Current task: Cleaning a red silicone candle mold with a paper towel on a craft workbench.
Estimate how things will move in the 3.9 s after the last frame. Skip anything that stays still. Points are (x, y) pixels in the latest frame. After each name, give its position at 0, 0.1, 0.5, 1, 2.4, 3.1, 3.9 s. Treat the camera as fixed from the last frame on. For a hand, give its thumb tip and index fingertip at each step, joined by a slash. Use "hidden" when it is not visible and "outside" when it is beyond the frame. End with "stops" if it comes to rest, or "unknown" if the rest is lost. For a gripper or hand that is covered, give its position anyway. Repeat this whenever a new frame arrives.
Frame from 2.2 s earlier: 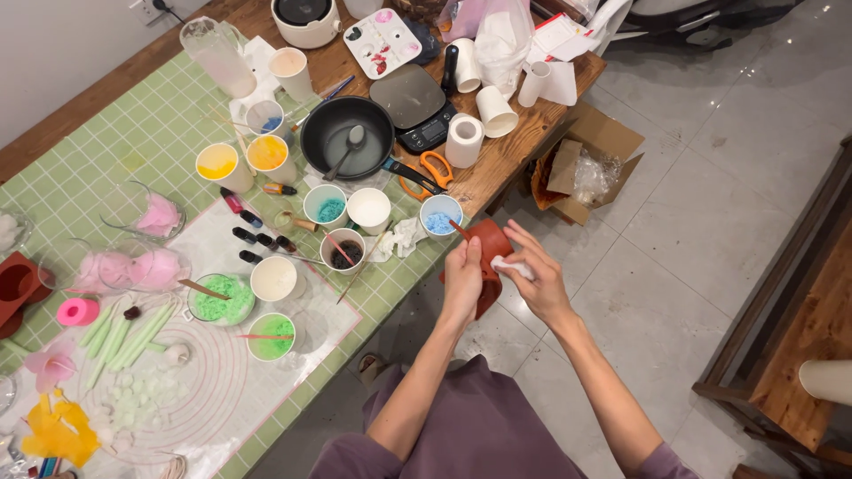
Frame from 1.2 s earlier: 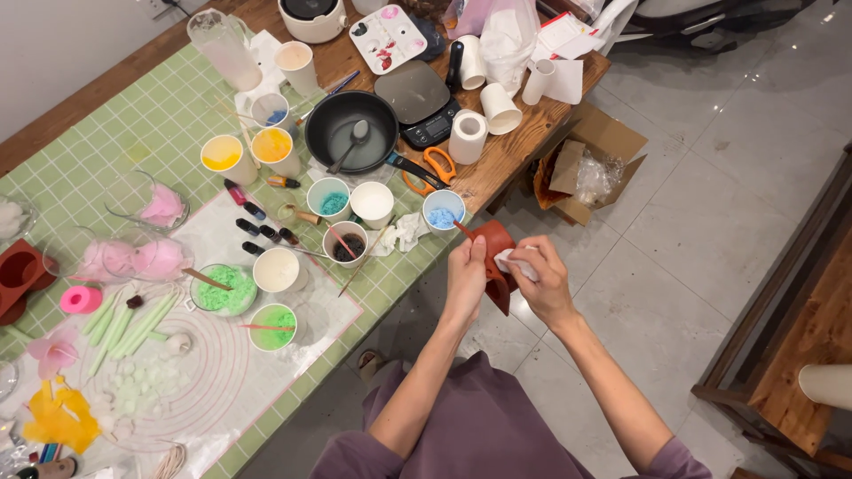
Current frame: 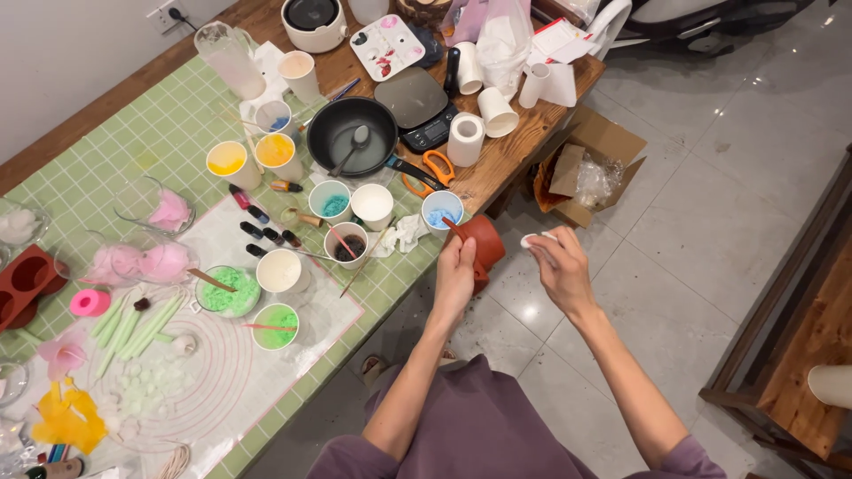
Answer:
red two-cavity silicone mold: (481, 247) (482, 246) (487, 249) (476, 255) (460, 232) (474, 218) (479, 203)
white paper towel: (535, 241) (517, 250) (522, 241) (512, 227) (472, 266) (512, 232) (525, 232)
left hand: (470, 240)/(483, 245) (484, 245)/(494, 243) (498, 257)/(505, 245) (498, 265)/(491, 270) (445, 240)/(464, 246) (496, 246)/(495, 249) (506, 241)/(506, 250)
right hand: (529, 252)/(525, 245) (523, 255)/(513, 246) (526, 252)/(505, 236) (508, 238)/(498, 220) (472, 263)/(465, 250) (505, 228)/(505, 221) (513, 226)/(513, 216)

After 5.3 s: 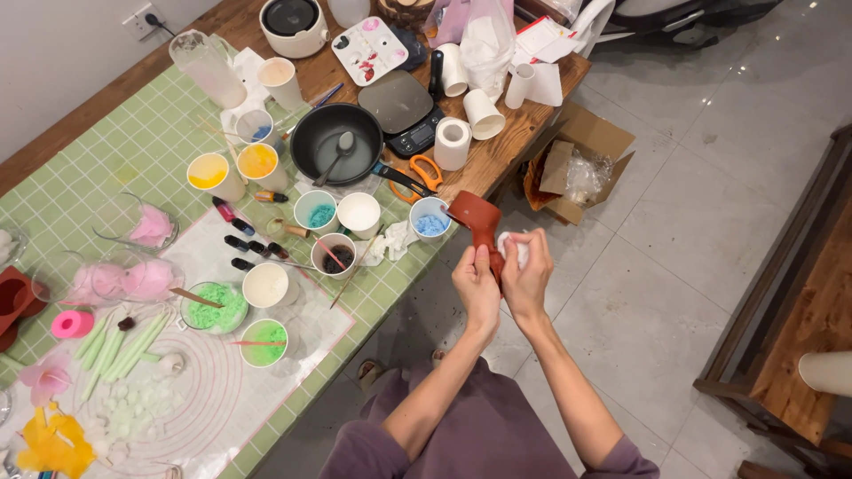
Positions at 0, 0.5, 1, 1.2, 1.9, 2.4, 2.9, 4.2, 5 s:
red two-cavity silicone mold: (482, 230) (481, 241) (479, 241) (475, 236) (482, 233) (484, 243) (473, 241) (478, 239) (469, 242)
white paper towel: (513, 246) (537, 249) (528, 247) (549, 243) (528, 240) (544, 239) (529, 248) (555, 238) (513, 235)
left hand: (481, 247)/(491, 264) (470, 242)/(483, 255) (474, 251)/(486, 264) (465, 242)/(478, 247) (496, 254)/(494, 241) (505, 242)/(505, 240) (487, 248)/(485, 239) (501, 248)/(492, 238) (488, 259)/(484, 240)
right hand: (506, 243)/(510, 242) (535, 242)/(532, 234) (522, 240)/(524, 242) (546, 235)/(543, 234) (525, 231)/(527, 241) (544, 229)/(545, 237) (522, 240)/(525, 243) (553, 222)/(542, 224) (498, 232)/(496, 231)

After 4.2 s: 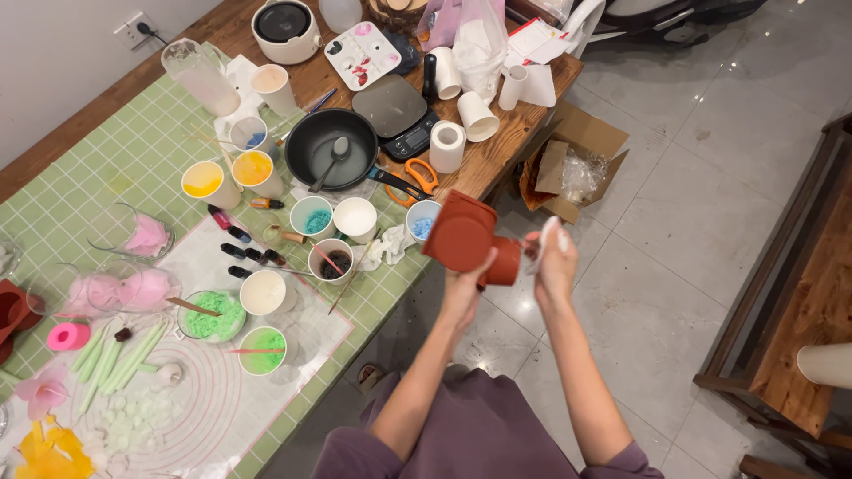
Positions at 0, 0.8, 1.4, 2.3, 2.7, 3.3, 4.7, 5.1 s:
red two-cavity silicone mold: (473, 242) (463, 246) (478, 253) (446, 235) (450, 246) (452, 248) (503, 276) (525, 271)
white paper towel: (550, 239) (507, 238) (529, 230) (500, 246) (543, 231) (507, 247) (524, 238) (554, 224)
left hand: (496, 252)/(486, 241) (483, 263)/(479, 243) (493, 271)/(488, 253) (460, 238)/(469, 225) (455, 239)/(462, 225) (462, 241)/(471, 230) (503, 249)/(516, 245) (526, 250)/(523, 250)
right hand: (547, 224)/(537, 226) (493, 235)/(490, 234) (527, 226)/(521, 222) (500, 244)/(501, 233) (535, 231)/(535, 224) (495, 259)/(490, 251) (518, 240)/(520, 239) (555, 216)/(554, 226)

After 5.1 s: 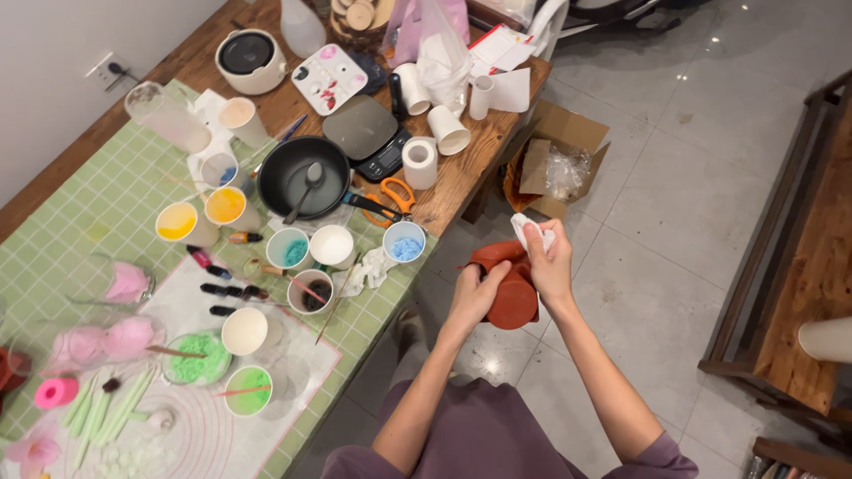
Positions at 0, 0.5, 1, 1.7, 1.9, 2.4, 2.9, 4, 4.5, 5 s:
red two-cavity silicone mold: (507, 282) (527, 245) (554, 182) (522, 123) (530, 107) (510, 84) (504, 81) (504, 76) (485, 114) (444, 244)
white paper towel: (531, 233) (548, 227) (575, 146) (600, 146) (583, 122) hidden hidden hidden hidden hidden
white paper towel: hidden hidden hidden hidden hidden hidden hidden (499, 26) (494, 78) (440, 213)
left hand: (506, 262)/(504, 261) (521, 221)/(532, 227) (554, 156)/(563, 162) (516, 100)/(519, 110) (524, 87)/(528, 95) (493, 69)/(497, 74) (487, 66)/(491, 72) (495, 65)/(497, 67) (490, 103)/(485, 102) (453, 234)/(451, 221)
right hand: (531, 225)/(532, 234) (541, 225)/(542, 227) (573, 141)/(577, 150) (606, 146)/(607, 147) (594, 131)/(605, 132) (502, 47)/(492, 40) (488, 58)/(488, 57) outside (510, 69)/(504, 66) (443, 216)/(418, 206)

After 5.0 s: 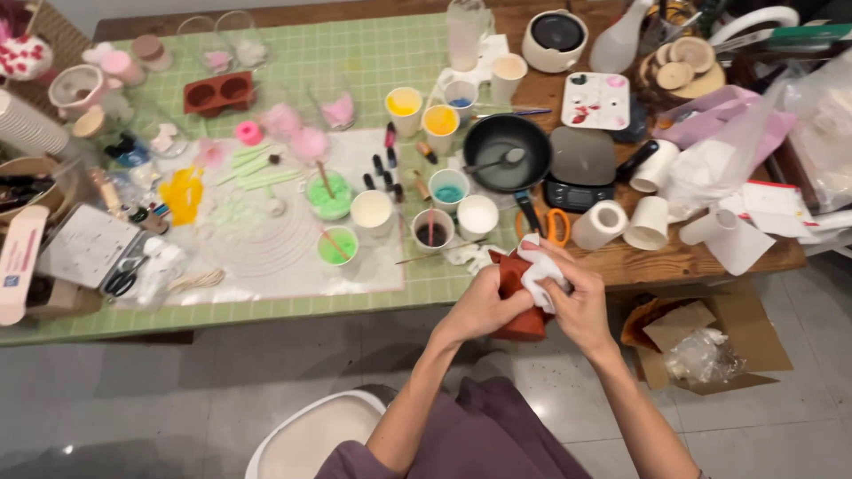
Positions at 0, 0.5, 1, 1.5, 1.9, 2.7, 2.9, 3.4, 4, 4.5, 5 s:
red two-cavity silicone mold: (518, 298) (454, 241) (403, 165) (423, 202) (417, 263) (280, 203) (306, 212) (338, 253) (301, 239) (290, 228) (287, 243)
white paper towel: (541, 274) (485, 216) (431, 135) (472, 197) (479, 281) (305, 194) (332, 215) (394, 258) (354, 243) (325, 220) (347, 226)
left hand: (532, 298)/(542, 288) (452, 241)/(450, 242) (400, 162)/(404, 154) (394, 208)/(390, 210) (354, 264)/(357, 260) (273, 212)/(287, 213) (286, 241)/(294, 237) (316, 252)/(329, 253) (278, 244)/(299, 240) (270, 243)/(279, 235) (278, 233)/(291, 233)
right hand: (541, 279)/(531, 252) (482, 228)/(474, 226) (430, 141)/(412, 148) (480, 194)/(470, 196) (476, 279)/(475, 271) (294, 202)/(317, 174) (323, 217)/(340, 198) (388, 255)/(381, 255) (367, 234)/(363, 216) (313, 223)/(331, 206) (339, 224)/(333, 226)

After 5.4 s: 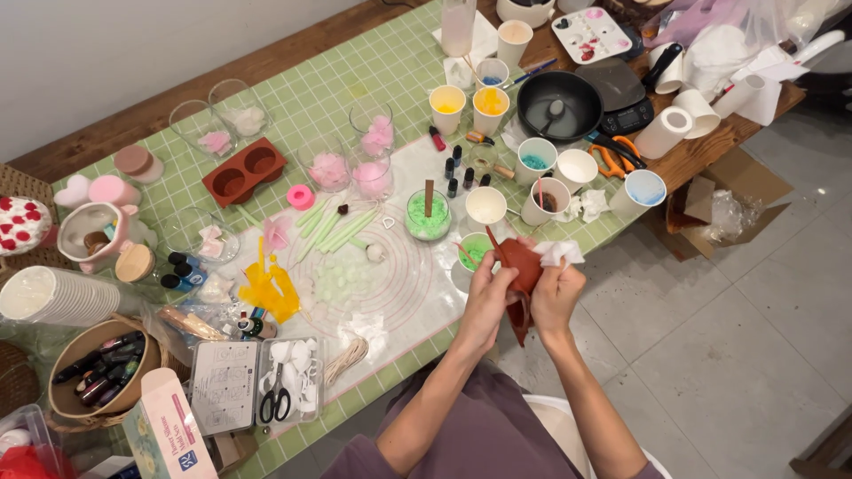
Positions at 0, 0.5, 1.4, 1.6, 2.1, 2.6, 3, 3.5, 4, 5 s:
red two-cavity silicone mold: (518, 277) (527, 248) (544, 242) (542, 242) (602, 221) (639, 214) (648, 212) (634, 211) (642, 228) (686, 210)
white paper towel: (559, 253) (540, 258) (578, 251) (588, 244) (641, 203) (686, 203) (774, 203) (669, 215) (714, 222) (709, 228)
left hand: (513, 267)/(516, 249) (527, 274)/(528, 238) (559, 269)/(568, 240) (560, 266)/(577, 235) (622, 245)/(634, 217) (662, 230)/(659, 216) (636, 197)/(651, 206) (650, 214)/(651, 223) (670, 224)/(673, 235) (690, 258)/(695, 253)
right hand: (553, 251)/(532, 254) (538, 265)/(557, 213) (574, 261)/(581, 217) (583, 252)/(576, 215) (638, 205)/(637, 213) (683, 200)/(670, 199) (774, 201)/(783, 192) (662, 213)/(660, 201) (706, 222)/(695, 213) (705, 223)/(713, 228)

